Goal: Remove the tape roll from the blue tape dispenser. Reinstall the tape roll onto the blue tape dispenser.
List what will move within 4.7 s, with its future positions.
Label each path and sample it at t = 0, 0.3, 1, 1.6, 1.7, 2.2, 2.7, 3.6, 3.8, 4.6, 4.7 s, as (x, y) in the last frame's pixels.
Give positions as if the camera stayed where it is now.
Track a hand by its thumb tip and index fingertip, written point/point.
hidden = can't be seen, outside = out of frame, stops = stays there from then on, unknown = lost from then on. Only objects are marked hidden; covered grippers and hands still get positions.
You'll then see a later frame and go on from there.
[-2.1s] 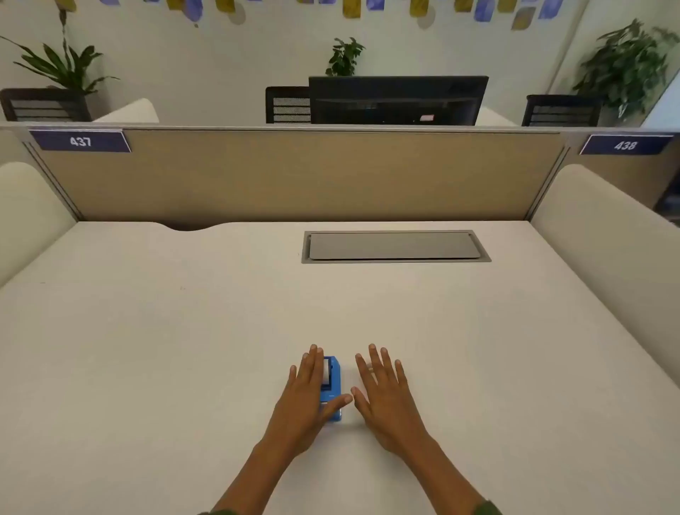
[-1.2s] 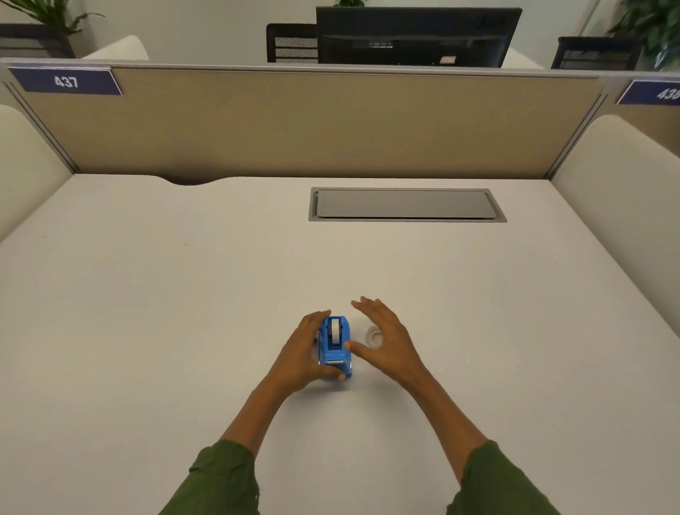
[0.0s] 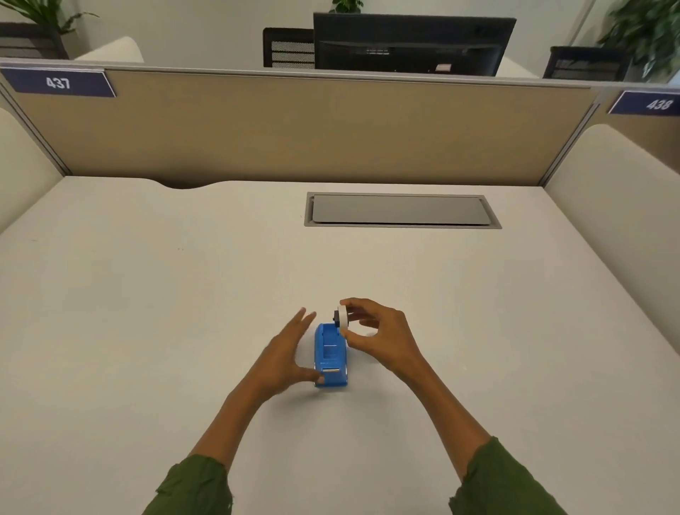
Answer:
thin white tape roll: (343, 317) (344, 310) (349, 310) (357, 286) (350, 288) (343, 293) stops
thick clear tape roll: (374, 347) (374, 347) (374, 347) (374, 347) (374, 347) (374, 347) (375, 341) (382, 308) (382, 312) (368, 321) (363, 321)
black tape spindle: (337, 317) (338, 310) (342, 308) (329, 306) (325, 305) (326, 302) (339, 309) (369, 311) (370, 312) (361, 320) (370, 321)
left hand: (323, 371)/(316, 312) (336, 320)/(338, 301) (342, 314)/(342, 302) (327, 314)/(327, 299) (323, 312)/(323, 299) (325, 310)/(324, 296) (338, 315)/(336, 298) (360, 315)/(362, 296) (365, 320)/(367, 299) (358, 327)/(360, 308) (354, 327)/(356, 307)
right hand: (342, 332)/(341, 302) (344, 325)/(342, 294) (343, 330)/(343, 293) (347, 295)/(359, 275) (341, 298)/(352, 277) (356, 301)/(364, 280) (367, 356)/(368, 325) (380, 333)/(381, 287) (379, 336)/(380, 290) (371, 329)/(364, 304) (376, 323)/(366, 298)

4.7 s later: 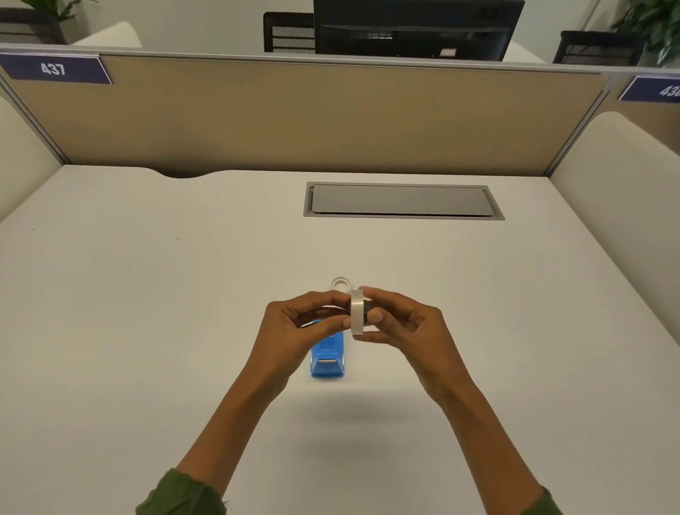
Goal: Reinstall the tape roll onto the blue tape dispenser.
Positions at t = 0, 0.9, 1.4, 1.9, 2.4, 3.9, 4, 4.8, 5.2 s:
thick clear tape roll: (357, 312) (328, 321) (327, 324) stops
black tape spindle: (364, 312) (334, 320) (332, 324) (332, 327) (330, 325) (330, 329) (330, 329) (328, 328) (321, 328)
left hand: (348, 319)/(351, 298) (324, 321)/(326, 310) (320, 327)/(322, 310) (334, 367)/(315, 303) (335, 364)/(317, 302) (321, 346)/(321, 315) (322, 344)/(322, 313) (325, 337)/(319, 307) (326, 339)/(319, 310)
right hand: (369, 314)/(360, 289) (336, 329)/(334, 310) (333, 333)/(332, 315) (330, 334)/(331, 317) (328, 333)/(331, 317) (334, 332)/(333, 306) (334, 333)/(334, 310) (328, 329)/(327, 315) (332, 326)/(332, 314)

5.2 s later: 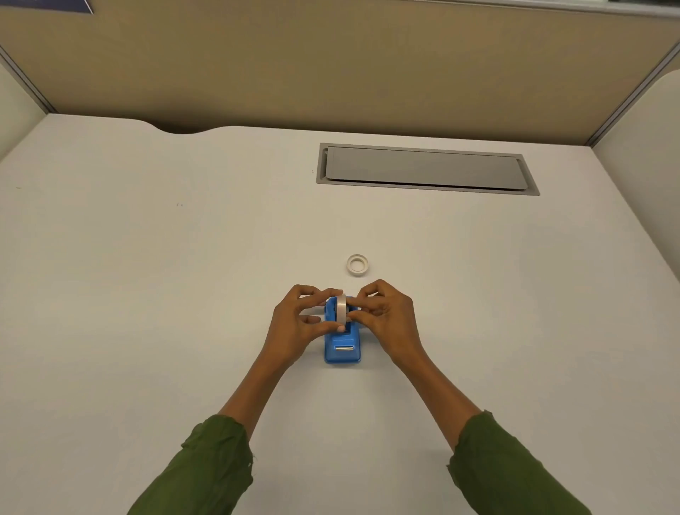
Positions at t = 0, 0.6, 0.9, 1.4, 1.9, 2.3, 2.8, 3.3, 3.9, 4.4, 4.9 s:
right hand: (350, 312)/(349, 298) (351, 317)/(352, 294) (349, 324)/(358, 283) (339, 323)/(341, 293) (344, 303)/(344, 291) (339, 310)/(344, 294) (341, 308)/(340, 289) (343, 293)/(343, 292) (341, 306)/(342, 292) (342, 302)/(341, 290) (343, 293)/(344, 294)

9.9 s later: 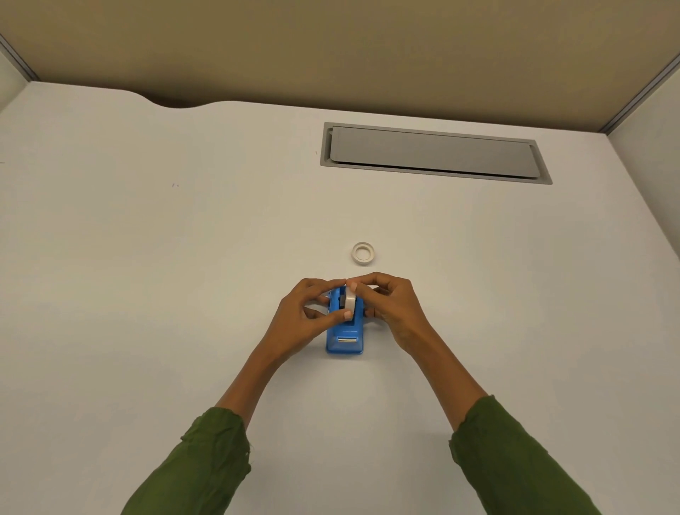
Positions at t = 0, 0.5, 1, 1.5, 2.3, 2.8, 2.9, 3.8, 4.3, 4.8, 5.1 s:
right hand: (351, 283)/(349, 283) (351, 290)/(348, 284) (347, 297)/(348, 284) (351, 296)/(347, 285) (351, 296)/(346, 290) (354, 294)/(349, 289) (353, 295)/(350, 290) (351, 306)/(350, 294) (352, 309)/(350, 290) (357, 286)/(350, 285) (356, 319)/(353, 293)

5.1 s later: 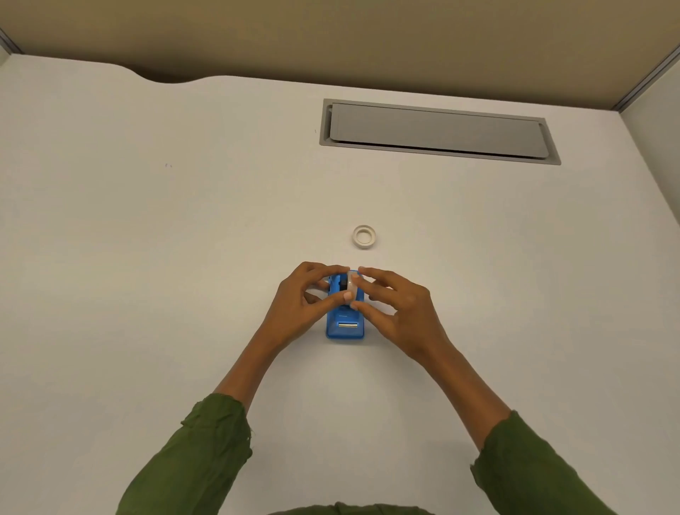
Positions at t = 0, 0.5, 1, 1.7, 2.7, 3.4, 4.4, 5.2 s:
left hand: (348, 290)/(346, 267) (351, 292)/(349, 267) (353, 292)/(350, 266) (355, 302)/(352, 265) stops

